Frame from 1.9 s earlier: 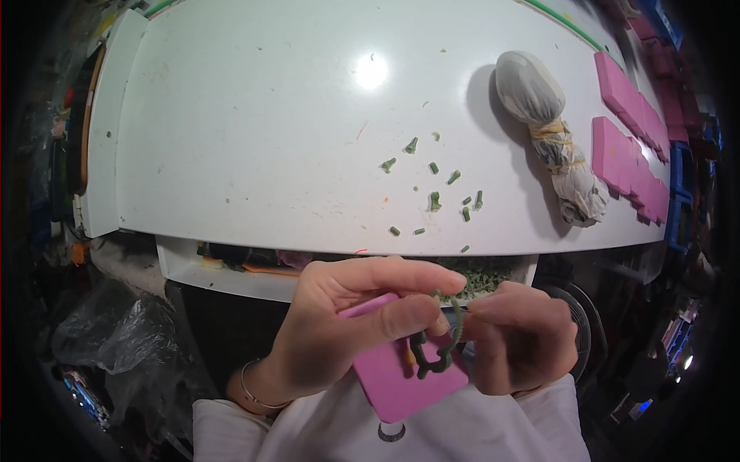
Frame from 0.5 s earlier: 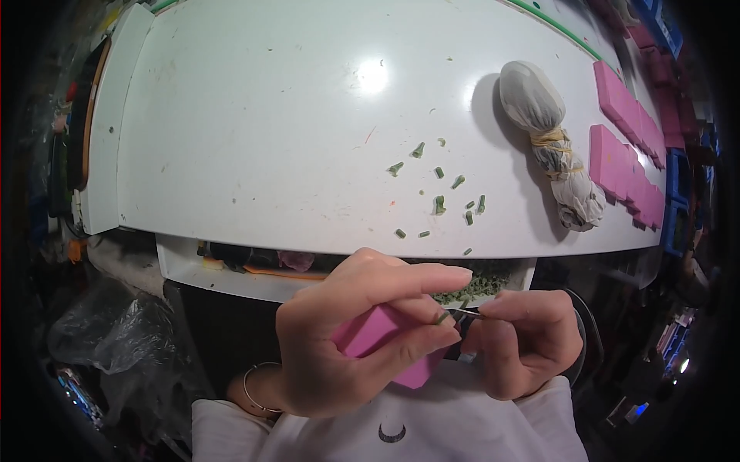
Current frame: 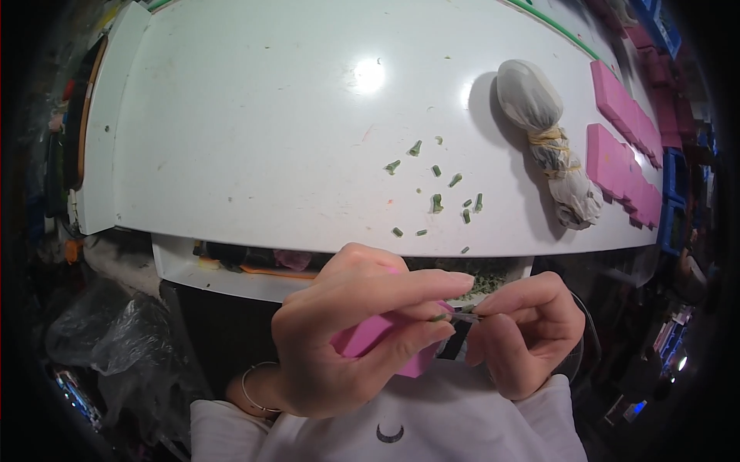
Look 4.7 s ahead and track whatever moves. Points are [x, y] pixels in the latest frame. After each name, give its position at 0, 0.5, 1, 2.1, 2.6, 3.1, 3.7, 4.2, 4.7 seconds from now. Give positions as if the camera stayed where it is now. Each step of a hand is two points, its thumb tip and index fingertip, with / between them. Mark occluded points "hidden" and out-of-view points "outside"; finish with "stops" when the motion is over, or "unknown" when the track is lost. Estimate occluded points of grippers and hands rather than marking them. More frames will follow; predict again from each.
pink rubber mold: [382, 329] [378, 330] [376, 330] [387, 346] [388, 347] [387, 347] [387, 353] stops
green wax ring: [445, 315] [447, 314] [440, 317] [452, 334] [449, 335] [446, 333] [444, 336] stops
thin metal blade: [465, 316] [462, 312] [461, 308] [492, 310] [464, 312] [461, 311] stops
left hand: [443, 330]/[437, 283] [442, 329]/[437, 291] [440, 328]/[436, 294] [438, 332]/[435, 299] [439, 333]/[441, 304] [437, 329]/[429, 308] [435, 328]/[443, 301] [434, 328]/[428, 309] [429, 328]/[426, 307]
right hand: [475, 316]/[484, 294] [476, 317]/[482, 295] [476, 313]/[482, 292] [498, 319]/[515, 296] [476, 325]/[481, 300] [468, 322]/[480, 302] stops

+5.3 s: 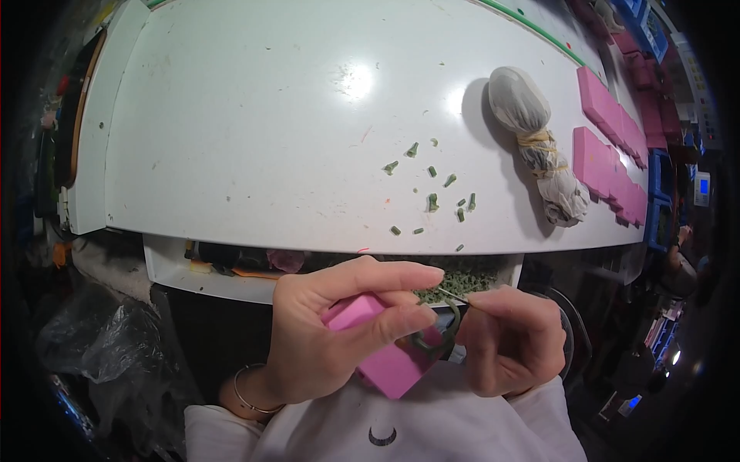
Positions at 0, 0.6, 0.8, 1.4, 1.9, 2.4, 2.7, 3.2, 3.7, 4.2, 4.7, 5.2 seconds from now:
pink rubber mold: [384, 348] [384, 348] [350, 342] [219, 320] [426, 246] [427, 183] [418, 173] [398, 181] [399, 178] [420, 127] [450, 141] [472, 165]
green wax ring: [436, 328] [433, 333] [396, 327] [231, 305] hidden hidden hidden hidden hidden hidden hidden hidden
thin metal blade: [454, 297] [448, 303] [432, 273] hidden hidden hidden hidden hidden hidden hidden hidden hidden
white cloth powder pouch: [538, 144] [538, 144] [538, 144] [538, 144] [538, 144] [538, 144] [531, 126] [483, 138] [501, 138] [467, 197] [528, 179] [528, 179]
left hand: [429, 320]/[420, 281] [427, 325]/[419, 287] [374, 301]/[379, 281] [200, 274]/[207, 269] [419, 143]/[423, 163] [300, 56]/[422, 98] [361, 68]/[439, 121] [328, 56]/[421, 97] [337, 55]/[430, 101] [358, 55]/[423, 115] [353, 76]/[419, 95] [451, 137]/[440, 113]
right hand: [450, 314]/[471, 295] [443, 319]/[452, 299] [439, 291]/[447, 276] [294, 278]/[281, 255] [543, 177]/[541, 158] [515, 196]/[503, 145] [531, 191]/[528, 105] [471, 190]/[428, 139] [480, 190]/[447, 140] [492, 259]/[454, 178] [500, 184]/[519, 93] [505, 184]/[506, 140]

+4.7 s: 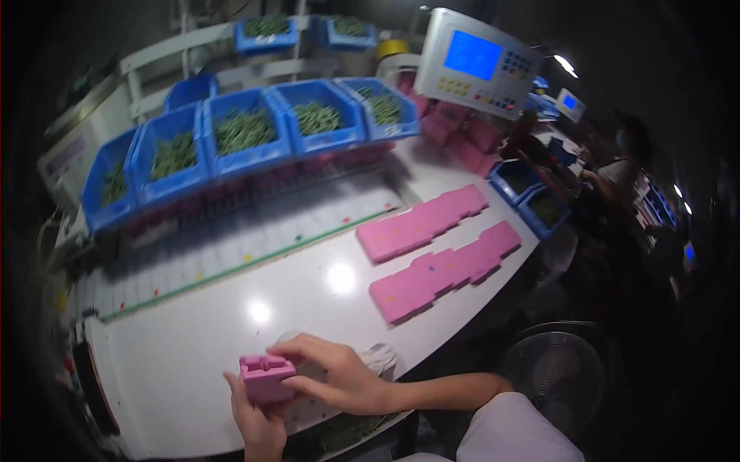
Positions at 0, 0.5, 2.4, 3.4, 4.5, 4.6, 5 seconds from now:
pink rubber mold: [268, 379] [290, 379] [90, 277] hidden hidden hidden hidden
row of pink molds: [422, 223] [422, 223] [422, 223] [307, 269] [240, 294] stops
left hand: [220, 370]/[257, 354] [272, 374]/[268, 360] [94, 272]/[89, 287] [245, 331]/[226, 264] [262, 223]/[248, 184] [277, 198]/[266, 162] [277, 192]/[268, 162]
right hand: [289, 389]/[272, 348] [308, 380]/[296, 359] [536, 100]/[531, 104] [394, 239]/[400, 218] [358, 163]/[357, 152] [367, 154]/[366, 143] [357, 147]/[356, 140]

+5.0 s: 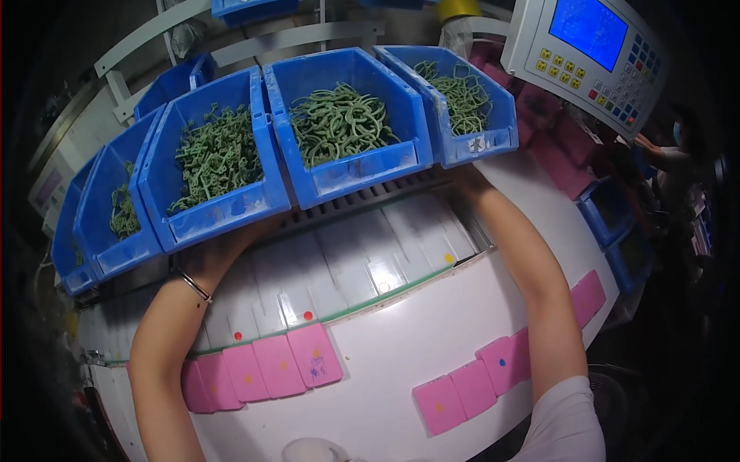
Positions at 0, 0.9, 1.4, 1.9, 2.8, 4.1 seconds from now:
white cloth powder pouch: [324, 453] [324, 453] [324, 453] [324, 453] [197, 375] [190, 381]
row of pink molds with blue dot: [506, 365] [506, 365] [506, 365] [506, 365] [506, 365] [324, 441]
short row of pink molds: hidden [412, 180] [498, 239] [494, 239] [500, 275] [500, 275]
left hand: [287, 234]/[274, 183] [375, 201]/[365, 160] [474, 277]/[447, 236] [416, 361]/[390, 307] [196, 389]/[183, 370] outside/[219, 434]
right hand: [412, 142]/[412, 131] [449, 146]/[447, 137] [534, 216]/[533, 199] [578, 233]/[582, 218] outside/[250, 444] [474, 408]/[469, 359]

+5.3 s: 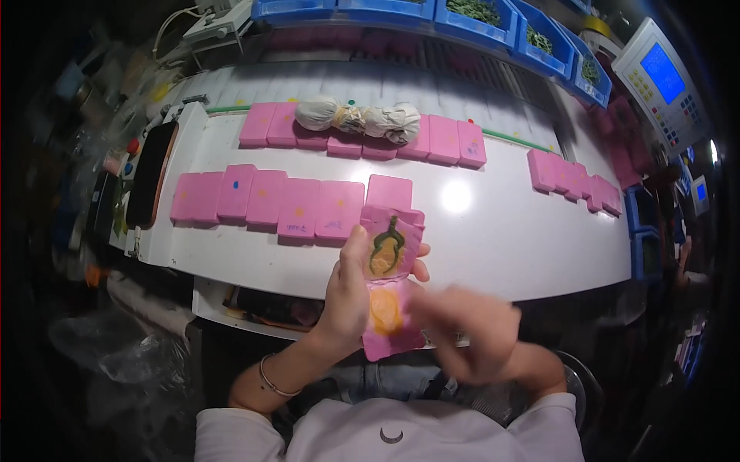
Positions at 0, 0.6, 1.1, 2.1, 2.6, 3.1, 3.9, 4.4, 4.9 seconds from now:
thin metal blade: hidden hidden hidden hidden hidden hidden [373, 334] [397, 325] [408, 323]
pink rubber mold: [390, 283] [393, 291] [383, 327] [374, 327] [275, 306] [254, 331] [322, 369] [338, 365] [340, 361]
green wax ring: [386, 247] [405, 275] [414, 286] [415, 317] [247, 271] [240, 305] [348, 347] [367, 347] [384, 346]
left hand: [355, 221]/[416, 242] [380, 242]/[421, 284] [402, 306]/[405, 281] [403, 312]/[414, 299] [250, 262]/[266, 262] [249, 300]/[258, 295] [365, 366]/[374, 322] [382, 365]/[394, 315] [394, 364]/[397, 325]
right hand: [421, 316]/[411, 283] [429, 271]/[433, 259] [422, 310]/[438, 288] [436, 307]/[438, 302] [356, 337]/[348, 323] [316, 333]/[312, 325] [385, 353]/[376, 332] [402, 333]/[398, 316] [410, 336]/[407, 321]

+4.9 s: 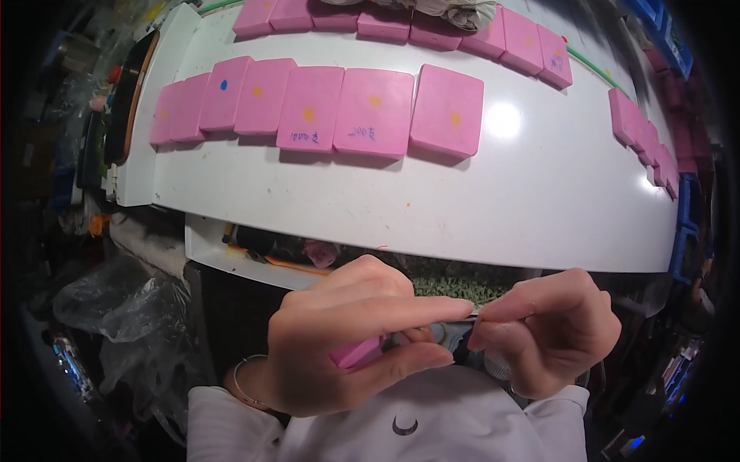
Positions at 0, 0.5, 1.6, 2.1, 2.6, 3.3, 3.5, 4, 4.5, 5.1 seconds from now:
thin metal blade: [472, 315] [479, 306] [451, 307] [483, 314] [471, 332] [463, 333] [456, 339] [453, 333] stops
pink rubber mold: [358, 352] [376, 352] [391, 271] [389, 348] [390, 329] [376, 357] [381, 353] [374, 317] [366, 308] [374, 351]
green wax ring: [425, 334] [440, 322] [446, 299] [474, 312] [463, 304] [454, 326] [447, 326] [438, 312] [425, 314] [441, 320]
left hand: [434, 359]/[449, 308] [433, 340]/[457, 296] [435, 304]/[449, 219] [448, 331]/[450, 313] [424, 325]/[455, 316] [416, 336]/[423, 330] [409, 333]/[421, 330] [406, 329]/[417, 326] [407, 324]/[413, 322] [406, 327]/[412, 322]
right hand: [470, 335]/[471, 313] [497, 303]/[508, 301] [468, 304]/[473, 293] [485, 309]/[507, 295] [460, 346]/[493, 317] [484, 328]/[506, 319] [471, 340]/[495, 342] [462, 336]/[478, 341] [460, 335]/[471, 341] [468, 334]/[476, 335]

